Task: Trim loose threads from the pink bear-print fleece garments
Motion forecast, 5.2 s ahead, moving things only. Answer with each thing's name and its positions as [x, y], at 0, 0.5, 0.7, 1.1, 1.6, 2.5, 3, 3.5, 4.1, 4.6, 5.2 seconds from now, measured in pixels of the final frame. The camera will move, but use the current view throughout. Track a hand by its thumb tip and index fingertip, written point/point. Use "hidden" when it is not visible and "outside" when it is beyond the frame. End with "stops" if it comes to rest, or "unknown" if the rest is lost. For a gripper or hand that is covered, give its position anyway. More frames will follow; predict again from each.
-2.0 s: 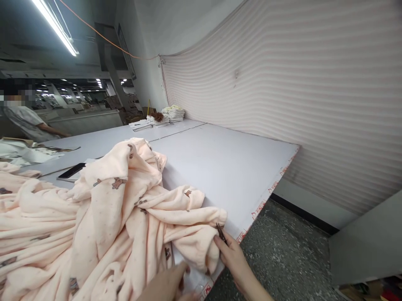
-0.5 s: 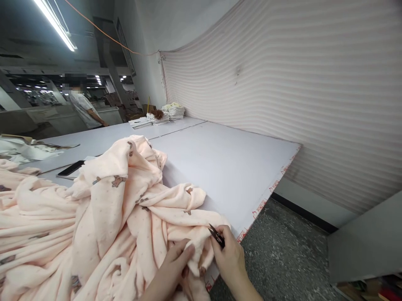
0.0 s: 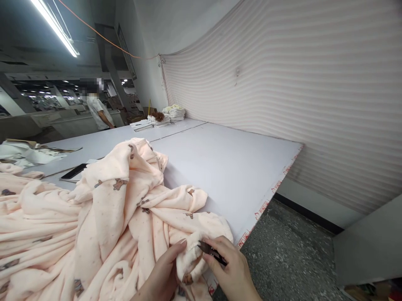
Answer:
black thread snips: [212, 253] [211, 252] [213, 253] [228, 235] [228, 236] [219, 249] [221, 246] [221, 245] [221, 245] [206, 203] [218, 233]
pink bear-print fleece garment: [143, 219] [144, 220] [144, 219] [143, 215] [144, 216] [143, 216] [143, 215] [143, 217] [143, 218] [139, 212] [142, 216]
left hand: [187, 240]/[200, 242] [188, 242]/[200, 243] [189, 242]/[201, 246] [184, 236]/[180, 250] [213, 261]/[206, 239] [193, 253]/[193, 239] [198, 253]/[198, 241] [198, 238]/[206, 242] [197, 240]/[207, 241] [199, 267]/[201, 255] [207, 265]/[204, 247]
right hand: [208, 254]/[201, 241] [205, 253]/[201, 243] [205, 253]/[200, 245] [230, 240]/[223, 227] [219, 233]/[215, 236] [217, 253]/[210, 238] [216, 250]/[209, 239] [215, 245]/[213, 239] [215, 245]/[210, 239] [205, 210]/[201, 212] [211, 231]/[207, 239]

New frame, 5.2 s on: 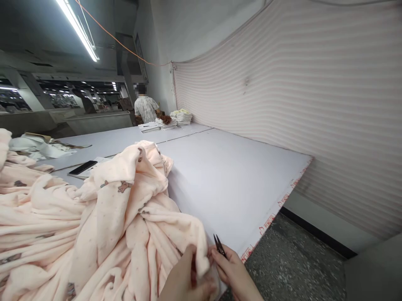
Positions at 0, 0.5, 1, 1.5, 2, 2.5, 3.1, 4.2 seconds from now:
black thread snips: [220, 247] [221, 275] [222, 274] [221, 275] [223, 279] [218, 279] [223, 266] [214, 289]
pink bear-print fleece garment: [143, 222] [143, 226] [141, 229] [141, 229] [141, 228] [142, 228] [142, 231] [132, 257]
left hand: [207, 283]/[205, 262] [199, 273]/[199, 256] [198, 276]/[202, 258] [201, 276]/[205, 263] [201, 277]/[202, 257] [201, 277]/[202, 260] [197, 258]/[213, 266] [180, 281]/[201, 283]
right hand: [213, 245]/[208, 253] [216, 277]/[212, 260] [222, 281]/[212, 261] [220, 278]/[209, 264] [220, 279]/[211, 263] [217, 280]/[208, 265] [220, 266]/[218, 264] [201, 292]/[199, 280]

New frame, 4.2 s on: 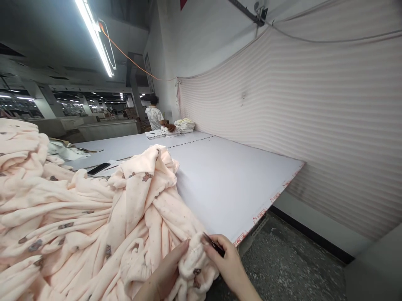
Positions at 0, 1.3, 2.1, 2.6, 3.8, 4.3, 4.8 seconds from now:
black thread snips: [214, 245] [170, 172] [177, 176] [189, 172] [181, 155] [176, 156] [173, 157]
pink bear-print fleece garment: [156, 222] [144, 182] [154, 174] [154, 171] [155, 162] [153, 164] [153, 169]
left hand: [190, 238]/[205, 242] [124, 186]/[119, 184] [139, 179]/[144, 166] [163, 181]/[162, 181] [167, 172]/[168, 174] [153, 166]/[159, 174] [146, 174]/[146, 175]
right hand: [205, 245]/[203, 241] [168, 173]/[164, 173] [178, 174]/[174, 175] [185, 168]/[182, 173] [175, 155]/[175, 158] [172, 155]/[170, 156] [169, 156]/[169, 159]

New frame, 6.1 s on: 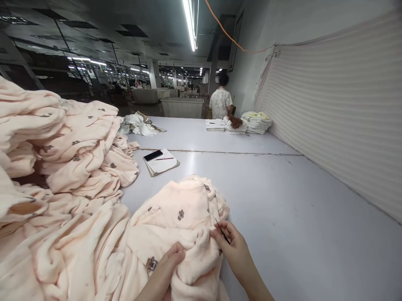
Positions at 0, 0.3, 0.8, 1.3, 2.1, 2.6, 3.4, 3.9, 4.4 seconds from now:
black thread snips: [223, 232] [211, 258] [211, 276] [214, 277] [217, 280] [222, 263] [218, 238] [213, 208] [207, 216]
pink bear-print fleece garment: [181, 238] [179, 242] [179, 246] [178, 245] [178, 247] [179, 245] [179, 231] [179, 226] [178, 227]
left hand: [185, 249]/[180, 260] [201, 284]/[190, 274] [185, 282]/[191, 293] [190, 286]/[193, 281] [187, 285]/[197, 285] [198, 294]/[199, 295] [192, 216]/[190, 200] [199, 215]/[198, 215] [193, 208]/[197, 216]
right hand: [213, 232]/[214, 230] [215, 267]/[201, 261] [206, 278]/[197, 268] [201, 278]/[202, 276] [211, 283]/[205, 276] [213, 259]/[210, 265] [210, 231]/[208, 234] [207, 206]/[207, 208] [209, 219]/[205, 210]

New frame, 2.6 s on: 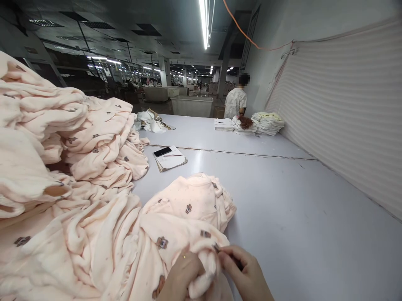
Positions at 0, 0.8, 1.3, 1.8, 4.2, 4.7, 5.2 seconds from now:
black thread snips: [229, 257] [225, 234] [221, 205] [214, 212] [217, 263] [245, 243] [245, 221]
pink bear-print fleece garment: [187, 236] [188, 223] [187, 220] [187, 220] [197, 243] [195, 240] [190, 252]
left hand: [204, 283]/[206, 284] [201, 210]/[199, 196] [207, 211]/[205, 211] [201, 203]/[204, 212] [186, 267]/[193, 262] [202, 263]/[206, 248] [175, 284]/[180, 264]
right hand: [220, 252]/[216, 258] [218, 226]/[215, 229] [214, 202]/[215, 205] [216, 215]/[212, 206] [208, 261]/[204, 261] [236, 240]/[239, 241] [237, 218]/[238, 219]

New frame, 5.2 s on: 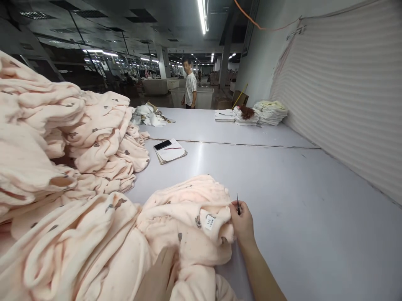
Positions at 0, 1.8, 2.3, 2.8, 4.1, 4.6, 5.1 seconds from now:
black thread snips: [239, 207] [210, 219] [221, 244] [241, 272] [231, 245] [251, 211] [244, 225]
pink bear-print fleece garment: [187, 234] [184, 240] [183, 244] [187, 240] [195, 225] [205, 208] [207, 210]
right hand: [231, 204]/[233, 205] [210, 218]/[208, 209] [214, 243]/[212, 238] [224, 262]/[220, 270] [229, 246]/[223, 241] [243, 209]/[239, 207] [238, 221]/[234, 215]

